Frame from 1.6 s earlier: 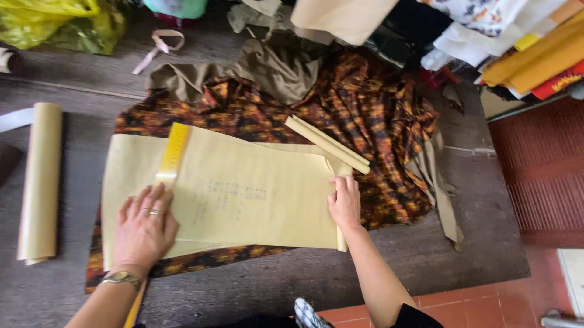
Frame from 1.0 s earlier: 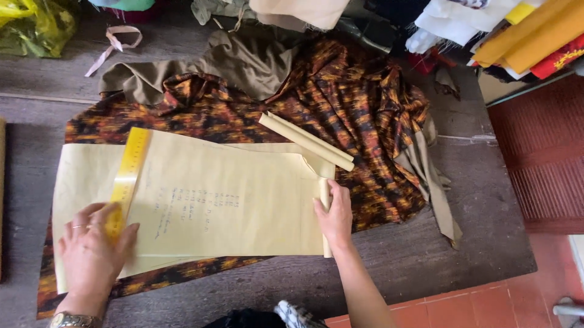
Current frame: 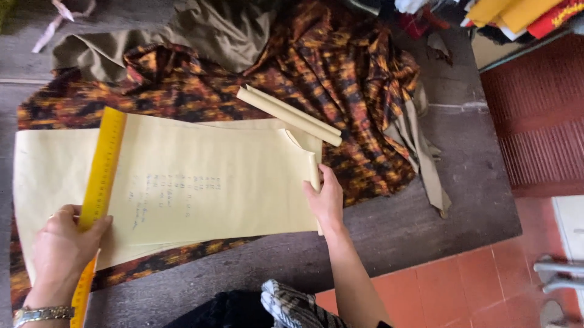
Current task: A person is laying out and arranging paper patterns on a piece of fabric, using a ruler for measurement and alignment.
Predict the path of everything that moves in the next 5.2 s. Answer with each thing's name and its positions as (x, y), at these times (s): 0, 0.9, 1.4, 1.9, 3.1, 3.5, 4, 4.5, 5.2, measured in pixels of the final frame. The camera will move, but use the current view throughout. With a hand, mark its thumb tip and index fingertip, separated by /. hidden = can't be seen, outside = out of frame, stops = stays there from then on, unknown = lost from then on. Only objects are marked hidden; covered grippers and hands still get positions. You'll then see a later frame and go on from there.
yellow ruler: (92, 219) (93, 218) (94, 214) (77, 216) (69, 273) (66, 278) (83, 281) (102, 274) (84, 267)
paper pattern with handwritten notes: (208, 179) (209, 181) (197, 183) (172, 195) (209, 222) (203, 232) (205, 234) (217, 230) (330, 191)
left hand: (109, 217)/(85, 217) (107, 215)/(86, 220) (106, 216)/(86, 221) (90, 225)/(73, 232) (96, 276)/(59, 260) (94, 284)/(59, 270) (103, 288)/(69, 274) (116, 278)/(92, 265) (100, 262)/(85, 239)
right hand: (305, 182)/(317, 166) (314, 184)/(320, 172) (257, 238)/(245, 218) (250, 259)/(235, 247) (298, 210)/(310, 189) (291, 226)/(296, 209) (291, 223)/(295, 220) (297, 215)/(302, 212) (343, 204)/(349, 197)

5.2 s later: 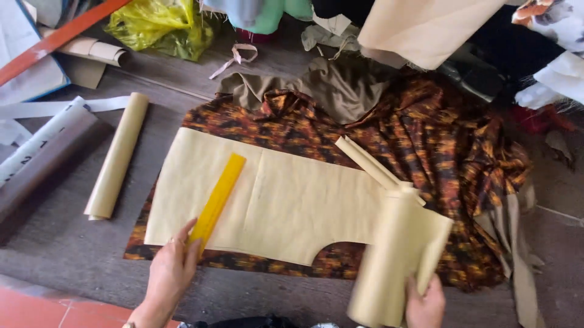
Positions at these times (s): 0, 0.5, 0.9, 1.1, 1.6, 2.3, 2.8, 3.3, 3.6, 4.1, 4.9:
yellow ruler: (196, 241) (102, 183) (188, 206) (184, 197) (155, 228) (222, 164) (204, 173) (193, 191) stops
paper pattern with handwritten notes: (398, 260) (436, 261) (468, 261) (489, 247) (490, 242) stops
small thin rolled paper pattern: (376, 169) (376, 169) (376, 169) (376, 169) (376, 169) (374, 169) (348, 162) (292, 212) (274, 210) (287, 217) (300, 226)
left hand: (196, 243)/(193, 220) (81, 145)/(88, 139) (188, 223)/(190, 228) (183, 226)/(175, 220) (152, 208)/(141, 204) (217, 183)/(213, 172) (209, 179)/(211, 177) (303, 210)/(296, 211) (269, 217)/(260, 189) (295, 224)/(288, 198) (291, 217)/(277, 197)

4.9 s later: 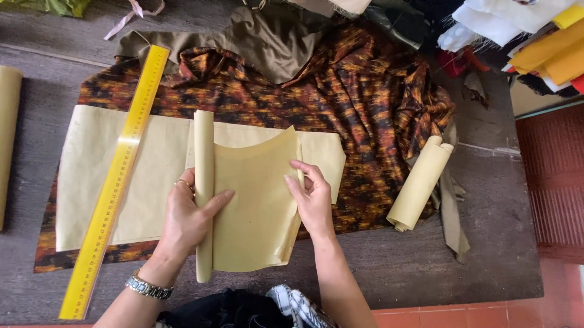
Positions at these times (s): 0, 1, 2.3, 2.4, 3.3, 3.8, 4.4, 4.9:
small thin rolled paper pattern: (245, 200) (193, 186) (173, 197) (173, 197) (315, 101) (321, 110) stops
large rolled paper bodice pattern: (6, 148) (6, 148) (6, 148) (6, 148) outside (151, 156) (232, 180) (217, 196)
left hand: (232, 192)/(215, 174) (200, 181)/(184, 173) (157, 178)/(148, 184) (161, 178)/(148, 187) (7, 173)/outside (152, 184)/(151, 179) (210, 203)/(214, 185) (209, 203)/(209, 180)
right hand: (290, 177)/(291, 161) (222, 212)/(212, 197) (193, 250)/(194, 222) (196, 244)/(195, 228) (329, 127)/(330, 125) (255, 157)/(250, 150) (224, 197)/(229, 191) (222, 203)/(225, 199)

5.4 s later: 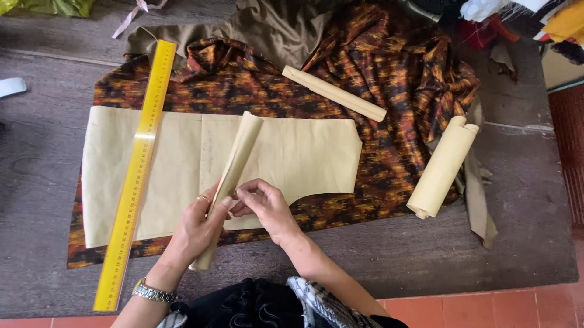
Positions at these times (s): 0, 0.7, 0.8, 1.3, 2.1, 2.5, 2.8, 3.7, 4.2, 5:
large rolled paper bodice pattern: (226, 189) (232, 187) (231, 187) (185, 190) (144, 191) (140, 188) (129, 192) (177, 195) (189, 190) (187, 162)
left hand: (230, 204)/(226, 181) (207, 191)/(222, 187) (188, 186)/(205, 186) (83, 193)/(96, 190) (55, 186)/(71, 180) (52, 172)/(34, 138) (214, 203)/(219, 191) (228, 198)/(229, 176) (225, 195)/(226, 168) (199, 185)/(207, 153)
right hand: (237, 193)/(236, 192) (249, 189)/(272, 150) (266, 182)/(285, 147) (300, 169)/(313, 148) (231, 185)/(226, 157) (226, 191)/(237, 149) (220, 200)/(240, 152) (250, 184)/(253, 159) (279, 181)/(269, 172) (275, 156)/(274, 142)

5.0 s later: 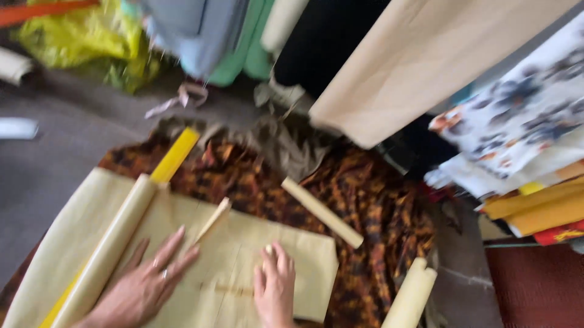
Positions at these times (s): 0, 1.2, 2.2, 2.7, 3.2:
large rolled paper bodice pattern: (182, 264) (181, 263) (194, 269) (197, 269) (200, 272)
left hand: (172, 282)/(197, 251) (187, 280)/(197, 247) stops
right hand: (259, 266)/(261, 250) (242, 270)/(241, 243) (298, 284)/(294, 270) stops

